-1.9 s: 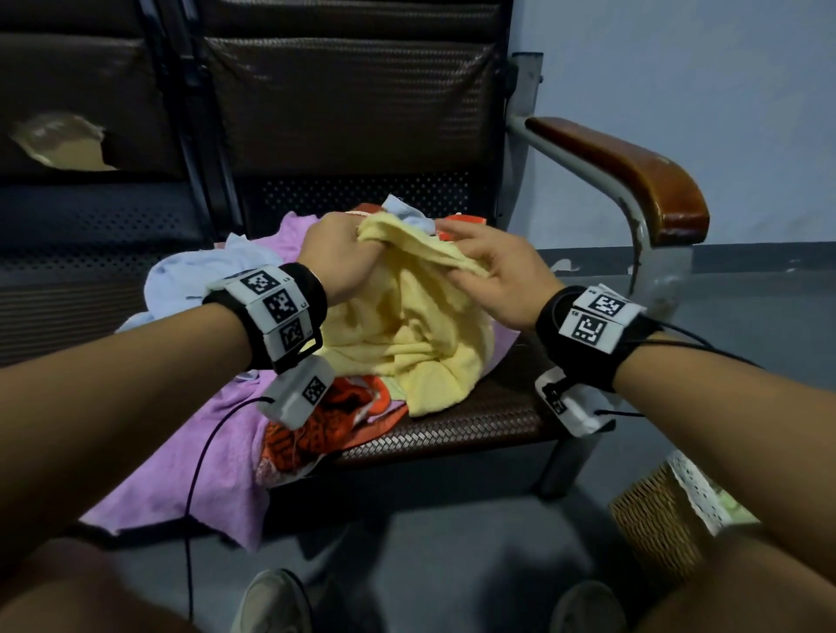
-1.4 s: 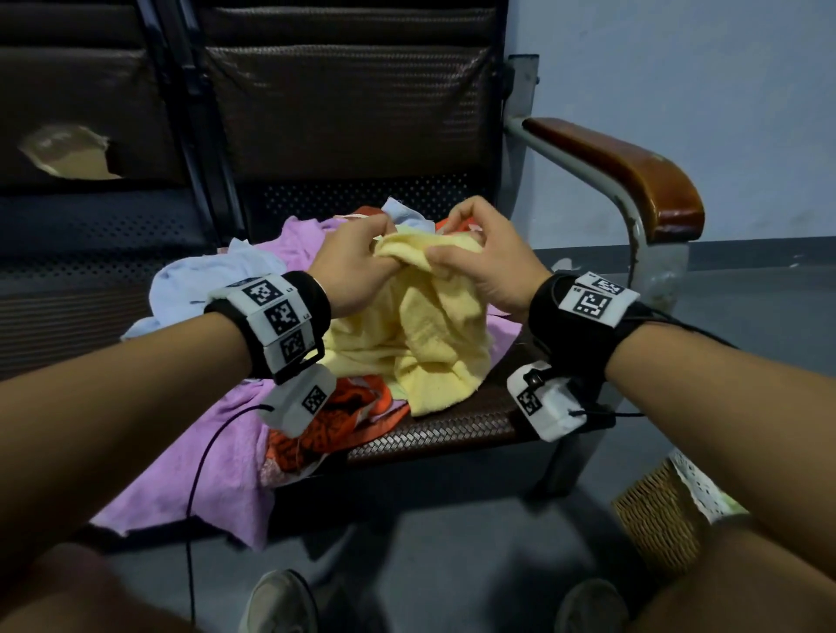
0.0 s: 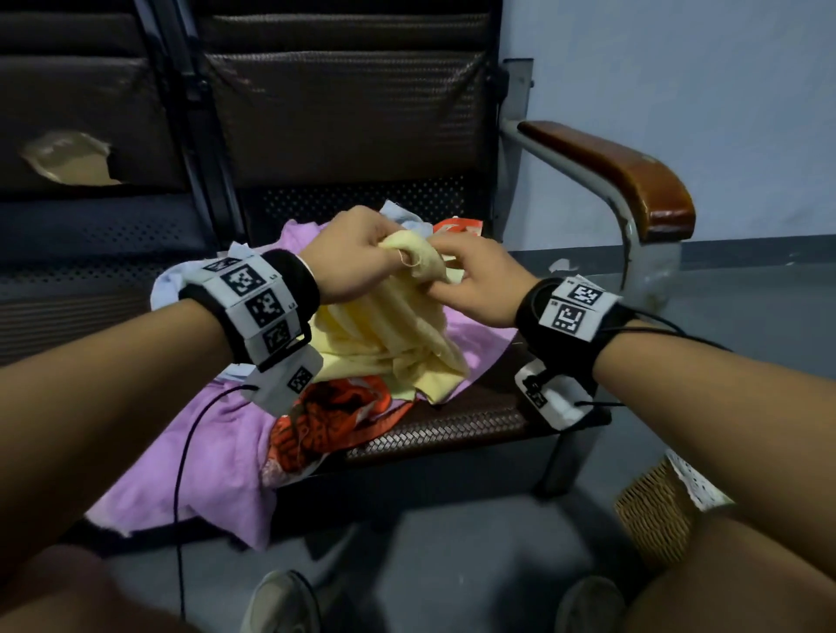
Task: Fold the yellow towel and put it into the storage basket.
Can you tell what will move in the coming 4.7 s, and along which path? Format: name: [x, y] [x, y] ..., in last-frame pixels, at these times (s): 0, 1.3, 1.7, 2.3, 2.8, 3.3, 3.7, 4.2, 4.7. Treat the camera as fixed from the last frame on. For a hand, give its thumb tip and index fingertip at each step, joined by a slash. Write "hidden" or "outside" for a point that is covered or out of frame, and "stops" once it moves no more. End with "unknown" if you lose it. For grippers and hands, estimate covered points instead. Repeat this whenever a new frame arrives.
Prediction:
yellow towel: [389, 326] [392, 299] [405, 289] [402, 319] [409, 312] [416, 281] [416, 286] [409, 277] [433, 233]
left hand: [408, 256]/[412, 264] [319, 201]/[335, 215] [348, 206]/[356, 204] [404, 218]/[403, 233] [371, 181]/[378, 188] [367, 223]/[328, 215] [295, 206]/[331, 202] [286, 218]/[319, 209] [300, 128]/[306, 102]
right hand: [426, 286]/[417, 268] [438, 247]/[444, 240] [480, 223]/[459, 201] [409, 256]/[410, 267] [425, 281]/[452, 304] [511, 222]/[500, 236] [491, 272]/[516, 286] [514, 230]/[508, 213] [536, 99]/[547, 132]

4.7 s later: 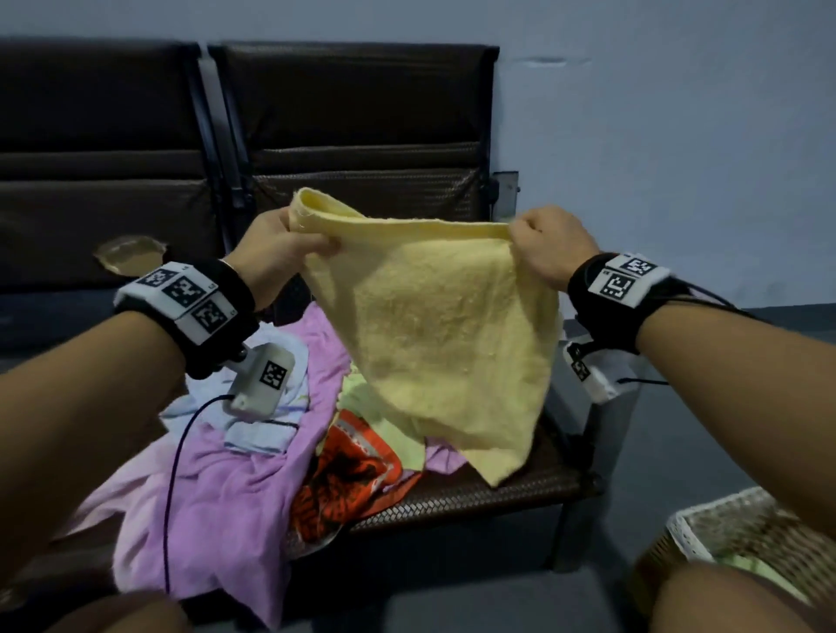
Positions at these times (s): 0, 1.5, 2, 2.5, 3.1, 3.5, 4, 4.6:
yellow towel: [438, 326] [475, 363] [461, 226] [458, 406] [440, 386] [445, 392] [455, 391] [437, 402]
left hand: [335, 251]/[341, 232] [443, 257]/[448, 262] [423, 154]/[432, 163] [416, 406]/[414, 412] [403, 338]/[401, 353] [428, 403]/[426, 382] [421, 371]/[411, 387] [420, 423]/[424, 389]
right hand: [515, 227]/[524, 251] [464, 258]/[463, 265] [509, 179]/[508, 195] [504, 416]/[506, 426] [484, 356]/[480, 349] [471, 444]/[464, 398] [494, 373]/[497, 378] [450, 410]/[446, 384]

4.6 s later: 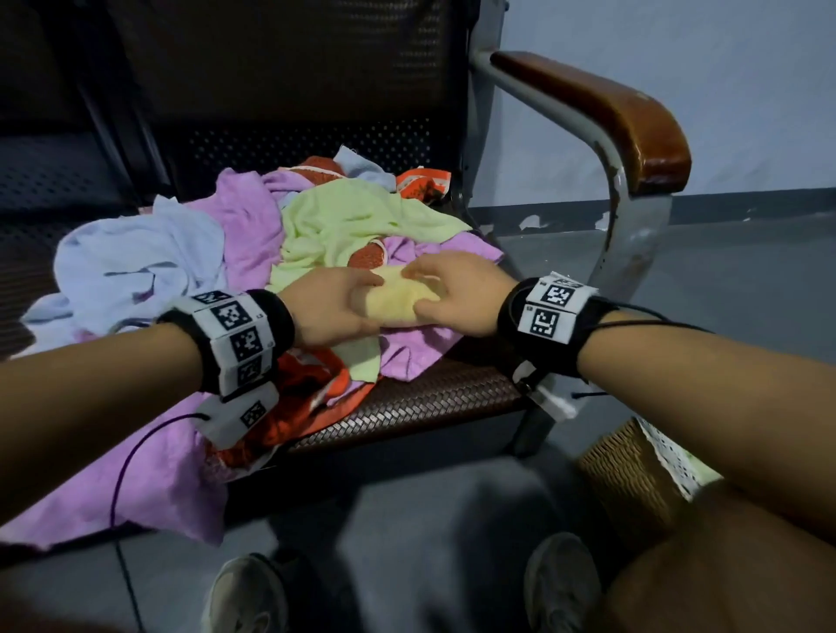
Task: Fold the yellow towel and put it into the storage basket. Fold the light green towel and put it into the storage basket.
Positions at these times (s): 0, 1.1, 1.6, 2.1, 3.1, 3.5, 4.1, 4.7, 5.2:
yellow towel: [396, 296] outside [711, 468] [696, 461] [696, 461] [696, 461] [696, 461] [696, 461] hidden
light green towel: [346, 228] [346, 228] [346, 228] [346, 228] [346, 228] [328, 234] [407, 220] [462, 227] [398, 289]
left hand: [375, 322]/[379, 280] outside unknown
right hand: [412, 305]/[407, 274] outside [724, 460]/[707, 471] [769, 444]/[758, 458] [316, 308]/[327, 291] [321, 262]/[334, 281] [464, 159]/[460, 153] [512, 184]/[485, 162] [407, 255]/[418, 235]

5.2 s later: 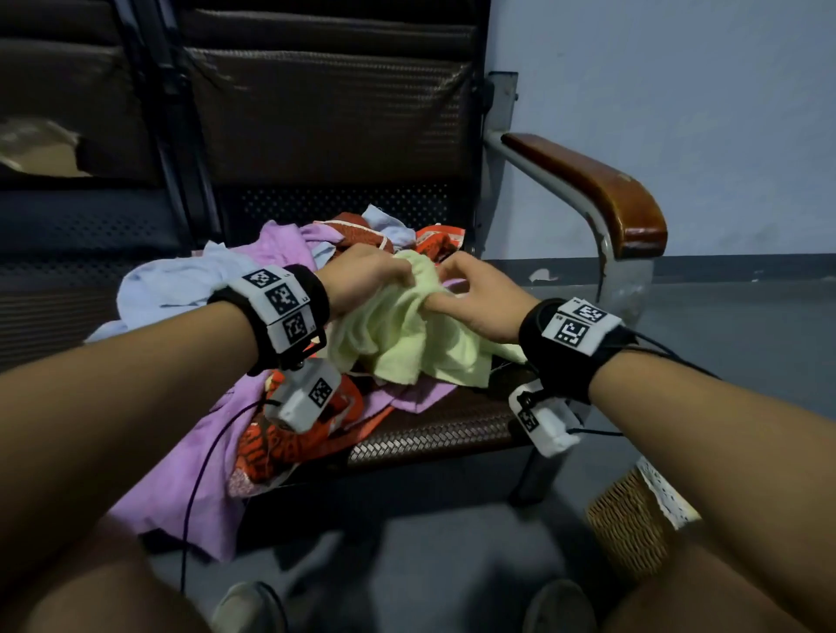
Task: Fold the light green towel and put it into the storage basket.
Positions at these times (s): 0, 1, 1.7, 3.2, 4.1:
light green towel: [411, 329] [419, 328] [431, 323] [411, 306] [405, 288]
left hand: [415, 279]/[409, 291] [418, 284]/[402, 287] [403, 284]/[390, 296] [377, 215]/[396, 214] [296, 199]/[296, 201]
right hand: [421, 301]/[431, 284] [443, 299]/[437, 291] [465, 274]/[441, 266] [417, 247]/[428, 285] [453, 284]/[472, 288]

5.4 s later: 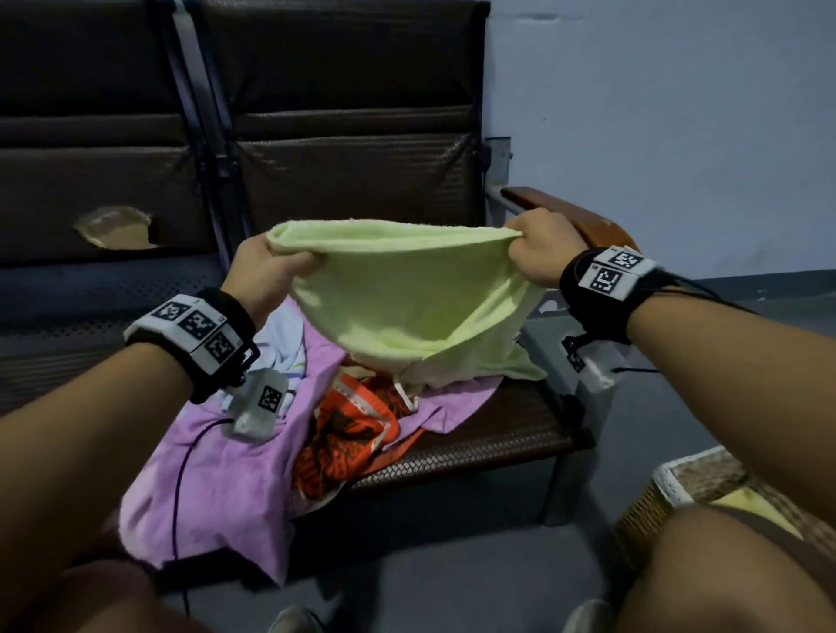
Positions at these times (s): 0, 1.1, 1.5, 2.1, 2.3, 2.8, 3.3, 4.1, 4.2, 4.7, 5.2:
light green towel: [411, 294] [422, 291] [443, 290] [445, 219] [446, 203] [445, 366] [436, 347] [431, 342] [435, 348] [447, 358] [426, 333]
left hand: [319, 264]/[323, 245] [431, 140]/[444, 147] [407, 206]/[404, 180] [408, 107]/[415, 105] [409, 152]/[418, 145] [416, 350]/[407, 365] [403, 294]/[401, 314] [396, 346]/[393, 349] [401, 333]/[393, 341] [417, 360]/[416, 343] [436, 324]/[429, 294]
right hand: [522, 245]/[504, 258] [441, 125]/[431, 158] [482, 194]/[437, 177] [486, 128]/[484, 133] [490, 152]/[486, 162] [490, 376]/[493, 379] [464, 311]/[467, 318] [471, 354]/[476, 361] [472, 339]/[484, 351] [454, 326]/[451, 327] [428, 358]/[426, 323]

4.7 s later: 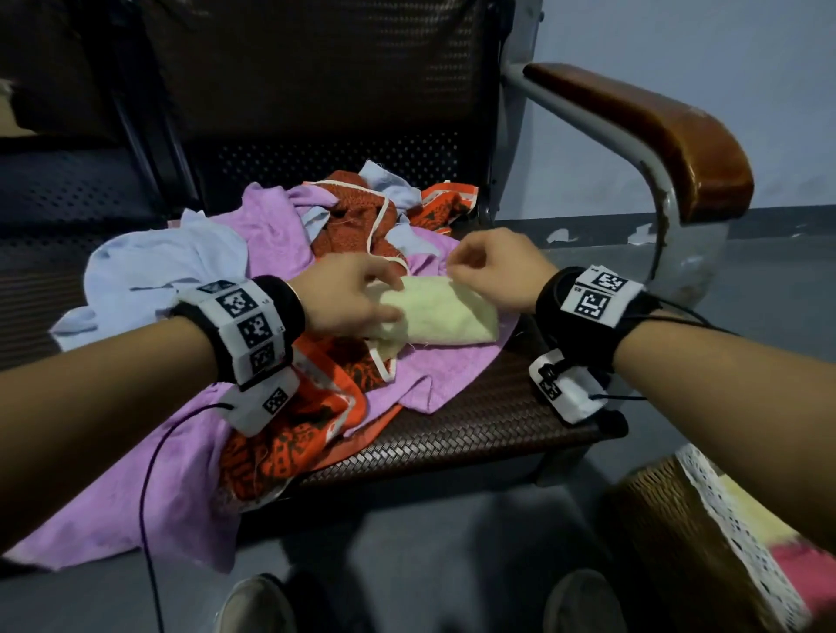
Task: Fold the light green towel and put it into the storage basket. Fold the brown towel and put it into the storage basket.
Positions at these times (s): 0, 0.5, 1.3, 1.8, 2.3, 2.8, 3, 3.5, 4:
light green towel: [438, 311] [410, 278] outside outside [793, 565] [793, 565] [793, 565] hidden hidden
orange patterned towel: [298, 428] [298, 428] [298, 428] [298, 428] [298, 428] [298, 428] [298, 428] [298, 428] [280, 377]
left hand: [397, 314]/[397, 289] [424, 268]/[416, 222] outside unknown
right hand: [449, 269]/[446, 268] [412, 314]/[410, 263] outside unknown

